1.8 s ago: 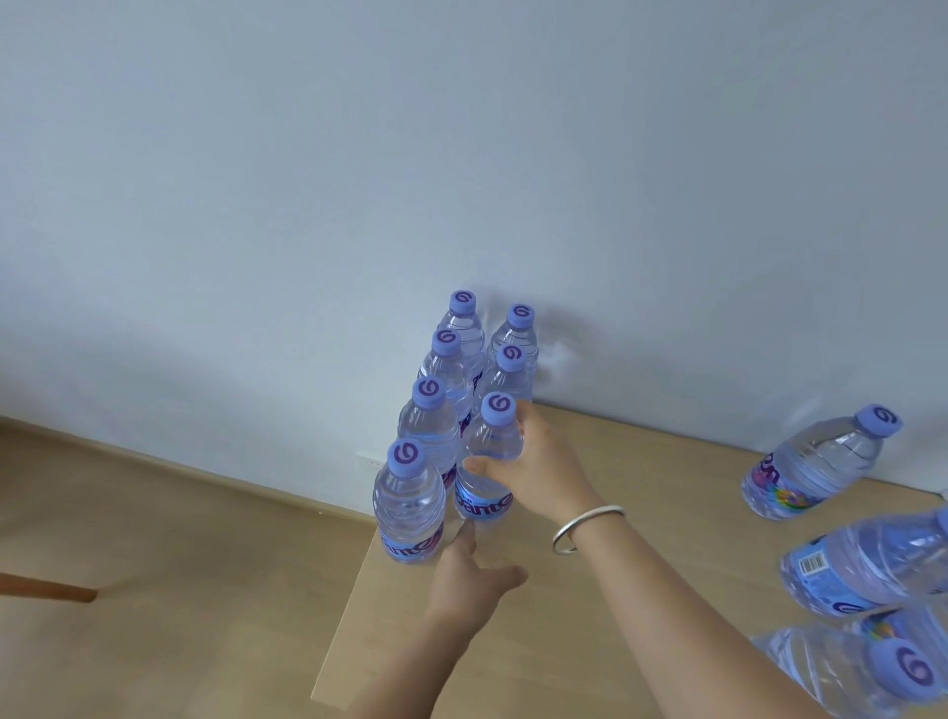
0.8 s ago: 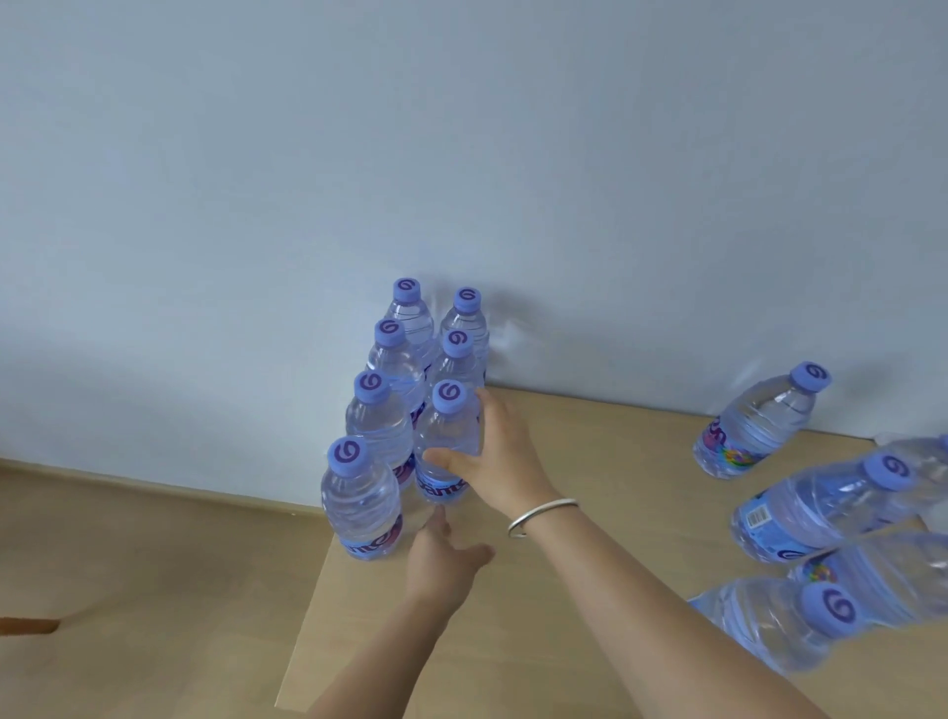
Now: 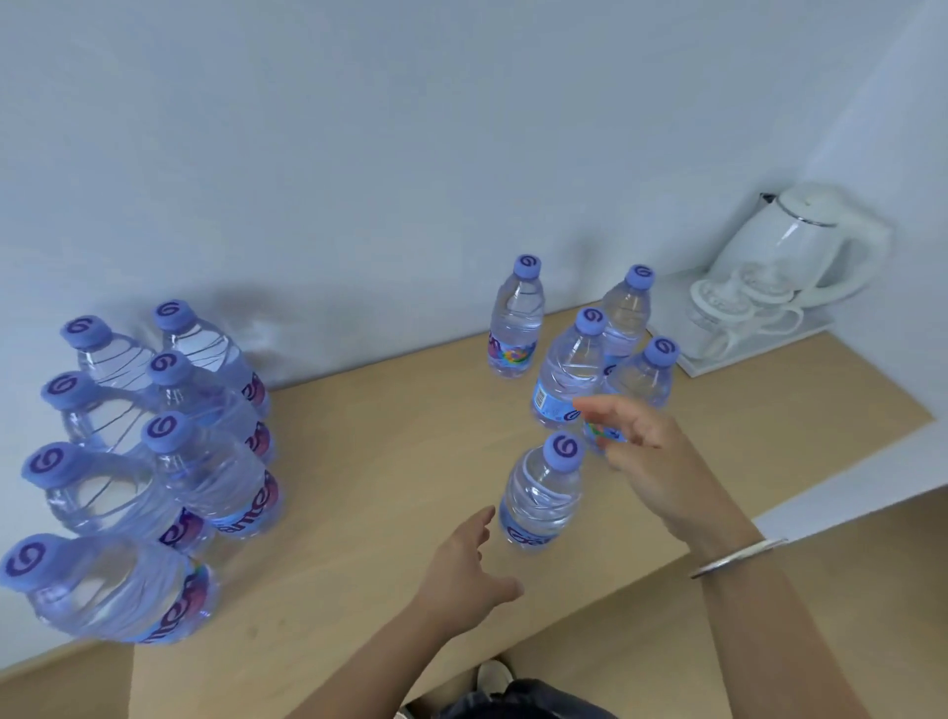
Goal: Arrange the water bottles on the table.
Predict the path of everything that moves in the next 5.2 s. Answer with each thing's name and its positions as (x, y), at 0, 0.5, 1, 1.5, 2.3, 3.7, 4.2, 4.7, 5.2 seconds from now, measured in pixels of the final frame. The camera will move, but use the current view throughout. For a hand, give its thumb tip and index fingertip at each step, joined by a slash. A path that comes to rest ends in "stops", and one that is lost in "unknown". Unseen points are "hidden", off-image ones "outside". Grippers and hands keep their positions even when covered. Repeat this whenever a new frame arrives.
water bottle with blue cap: (539, 494) (536, 484) (451, 407) (349, 423) (233, 528) (220, 550) stops
water bottle with blue cap: (517, 317) (517, 317) (517, 317) (517, 317) (517, 317) (517, 317) (517, 317) (518, 310) (439, 306)
left hand: (520, 585)/(486, 503) (499, 580)/(462, 498) (470, 522)/(434, 457) (372, 579)/(404, 500) (294, 617)/(262, 562) (318, 597)/(290, 589) (439, 527)/(395, 494) (434, 509)/(406, 489) (416, 463)/(384, 429)
right hand: (595, 450)/(566, 402) (515, 498)/(531, 443) (432, 411)/(440, 353) (322, 382)/(301, 317) (175, 545)/(173, 487) (208, 586)/(187, 511) (426, 383)/(443, 354) (487, 309)/(539, 291) (422, 296)/(442, 270)

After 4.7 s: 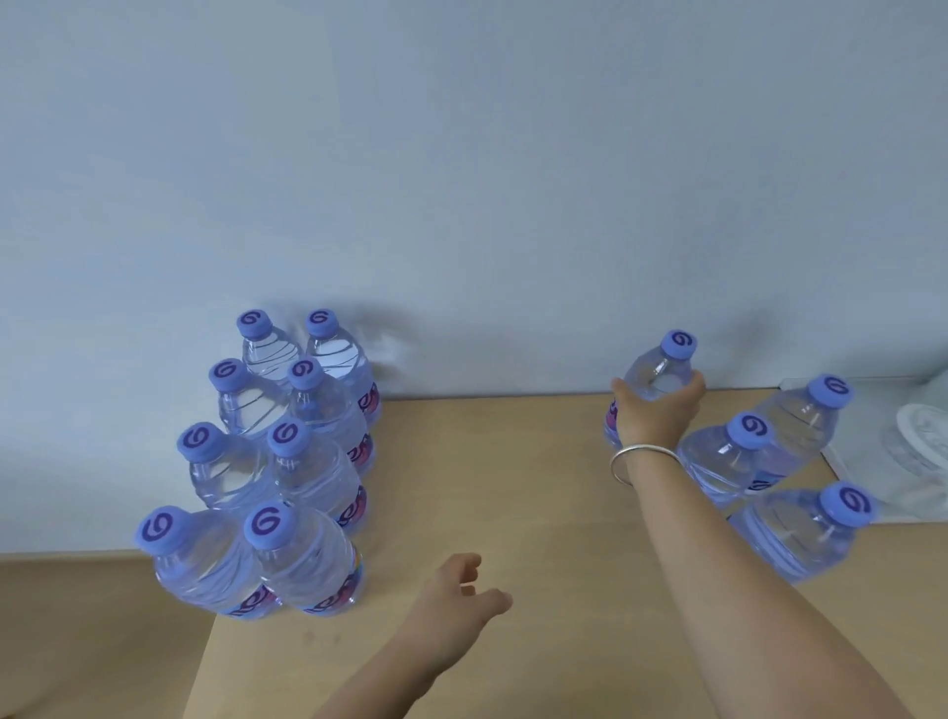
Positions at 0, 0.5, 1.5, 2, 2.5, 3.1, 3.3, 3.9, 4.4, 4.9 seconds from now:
water bottle with blue cap: (652, 385) (563, 381) (429, 456) (419, 417) (410, 391) (399, 378) (397, 373) (397, 368) stops
water bottle with blue cap: (723, 458) (723, 458) (723, 458) (723, 458) (723, 458) (723, 458) (723, 458) (723, 458) (723, 458) (697, 466)
left hand: (507, 587)/(483, 548) (501, 536)/(477, 483) (485, 564)/(439, 482) (465, 514)/(441, 464) (443, 494)/(413, 447) (426, 463)/(407, 430) (425, 457)/(412, 432) (429, 441)/(407, 412) (499, 479)/(481, 452) (544, 542)/(536, 514)
right hand: (617, 376)/(683, 370) (552, 363)/(581, 338) (422, 412)/(481, 375) (428, 397)/(449, 358) (404, 400)/(423, 356) (393, 392)/(406, 343) (391, 388)/(404, 339) (386, 379)/(417, 334) (586, 422)/(604, 402) (687, 440)/(713, 440)

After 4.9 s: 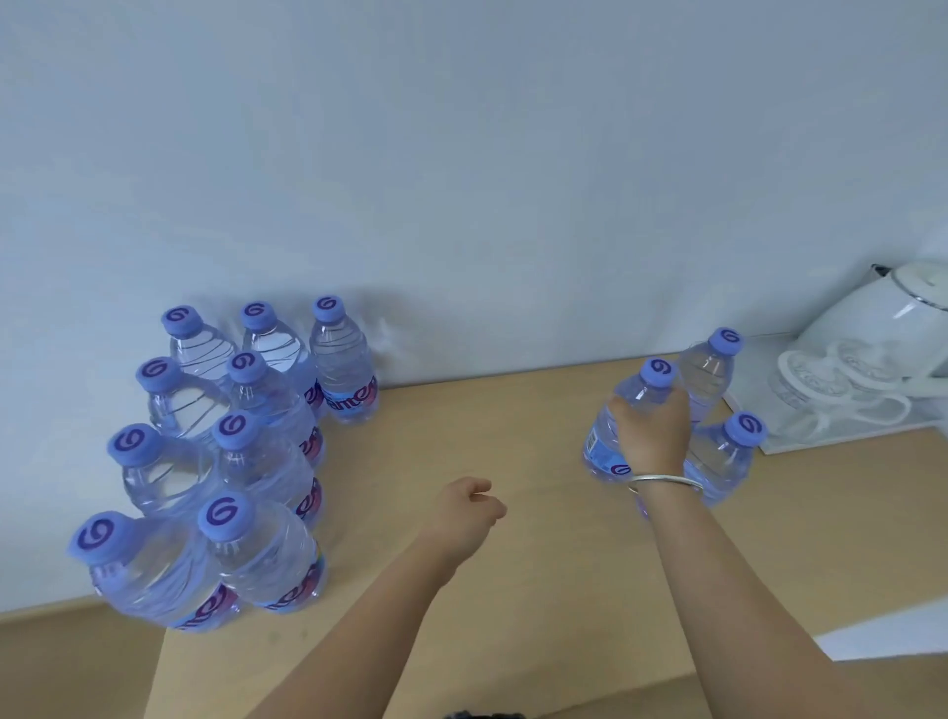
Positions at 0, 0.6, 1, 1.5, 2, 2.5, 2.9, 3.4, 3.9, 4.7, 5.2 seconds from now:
water bottle with blue cap: (628, 420) (537, 374) (494, 379) (462, 408) (428, 425) (373, 414) (346, 411) (340, 408) stops
water bottle with blue cap: (717, 458) (717, 458) (717, 458) (717, 458) (717, 458) (717, 458) (717, 458) (717, 458) (717, 458) (717, 458) (695, 466)
left hand: (501, 506)/(491, 484) (532, 488)/(480, 413) (506, 533)/(490, 480) (491, 563)/(477, 504) (460, 557)/(450, 498) (420, 546)/(364, 498) (402, 525)/(370, 487) (385, 498)/(367, 463) (377, 493)/(357, 464) (489, 523)/(466, 484) (527, 546)/(508, 504)
right hand: (618, 397)/(639, 394) (536, 301)/(586, 320) (493, 317)/(490, 290) (454, 348)/(467, 306) (407, 364)/(414, 343) (359, 401)/(367, 361) (338, 413)/(342, 373) (332, 414)/(335, 364) (336, 412)/(332, 360) (680, 397)/(708, 375) (672, 452)/(714, 431)

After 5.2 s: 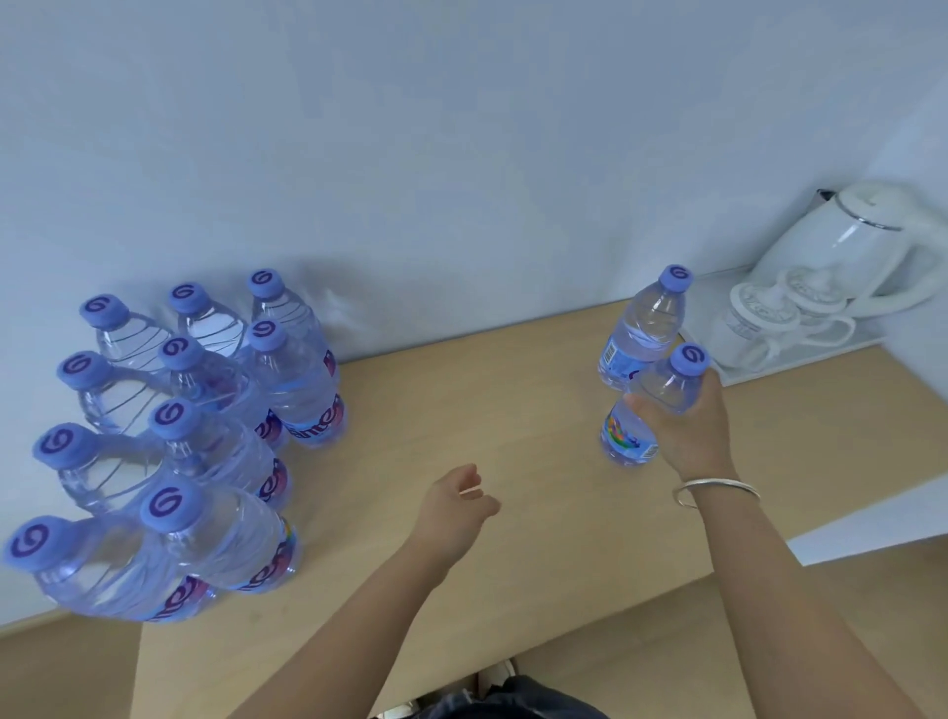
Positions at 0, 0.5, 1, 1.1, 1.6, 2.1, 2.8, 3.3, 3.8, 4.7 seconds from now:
water bottle with blue cap: (652, 405) (547, 368) (423, 373) (419, 386) (406, 435) (370, 462) (306, 452) (303, 440) stops
left hand: (496, 499)/(476, 462) (456, 432)/(498, 453) (356, 470)/(414, 430) (380, 498)/(407, 439) (417, 562)/(424, 498) (392, 557)/(383, 505) (346, 538)/(341, 510) (353, 518)/(338, 494) (355, 519)/(321, 471) (475, 489)/(448, 454)
right hand: (628, 394)/(667, 369) (562, 369)/(546, 290) (425, 341)/(405, 312) (410, 325)/(396, 323) (381, 395)/(361, 352) (341, 456)/(324, 407) (286, 466)/(290, 423) (287, 460)/(282, 402) (282, 466)/(287, 389) (644, 305)/(686, 287)

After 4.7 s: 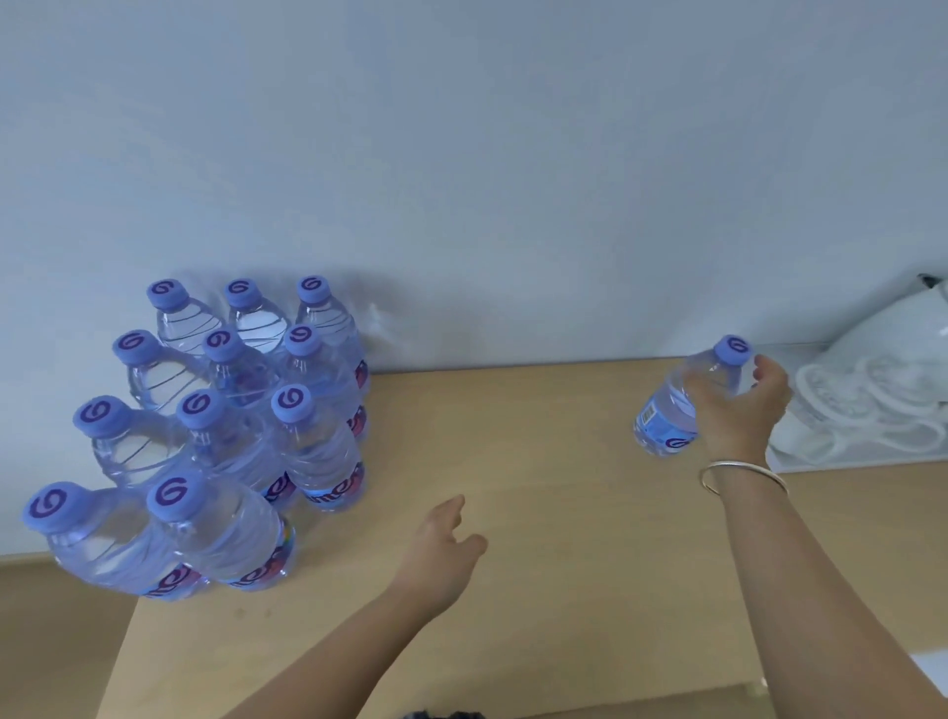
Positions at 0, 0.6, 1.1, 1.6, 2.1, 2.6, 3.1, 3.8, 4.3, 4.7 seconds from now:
water bottle with blue cap: (689, 396) (634, 386) (503, 414) (456, 405) (425, 416) (386, 441) (360, 475) (311, 506) (314, 520) (313, 523)
left hand: (478, 532)/(459, 488) (493, 493)/(500, 495) (418, 450)/(495, 499) (393, 495)/(415, 459) (338, 505)/(427, 496) (352, 571)/(401, 519) (355, 589)/(361, 535) (328, 598)/(327, 557) (328, 598)/(331, 586) (321, 594)/(320, 577)
right hand: (692, 372)/(745, 359) (633, 371)/(646, 345) (517, 427)/(487, 319) (455, 321)/(475, 321) (428, 352)/(423, 310) (379, 361)/(388, 339) (341, 461)/(344, 422) (273, 525)/(270, 466) (286, 540)/(298, 482) (273, 547)/(292, 484)

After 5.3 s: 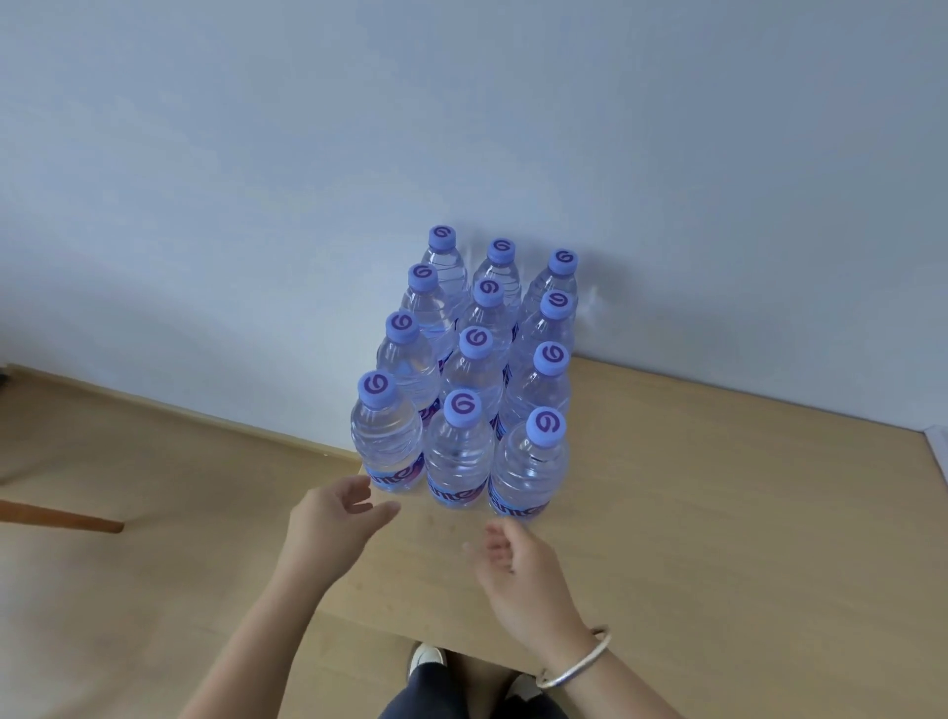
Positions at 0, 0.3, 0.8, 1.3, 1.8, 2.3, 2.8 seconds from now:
left hand: (396, 503)/(372, 480) (403, 474)/(356, 425) (399, 460)/(379, 405) (407, 525)/(378, 522) (474, 436)/(469, 365) (478, 427)/(463, 383) (475, 436)/(457, 365)
right hand: (462, 546)/(471, 530) (436, 510)/(450, 478) (424, 485)/(448, 496) (493, 520)/(500, 533) (511, 499)/(538, 454) (509, 498)/(536, 445) (506, 493)/(536, 432)

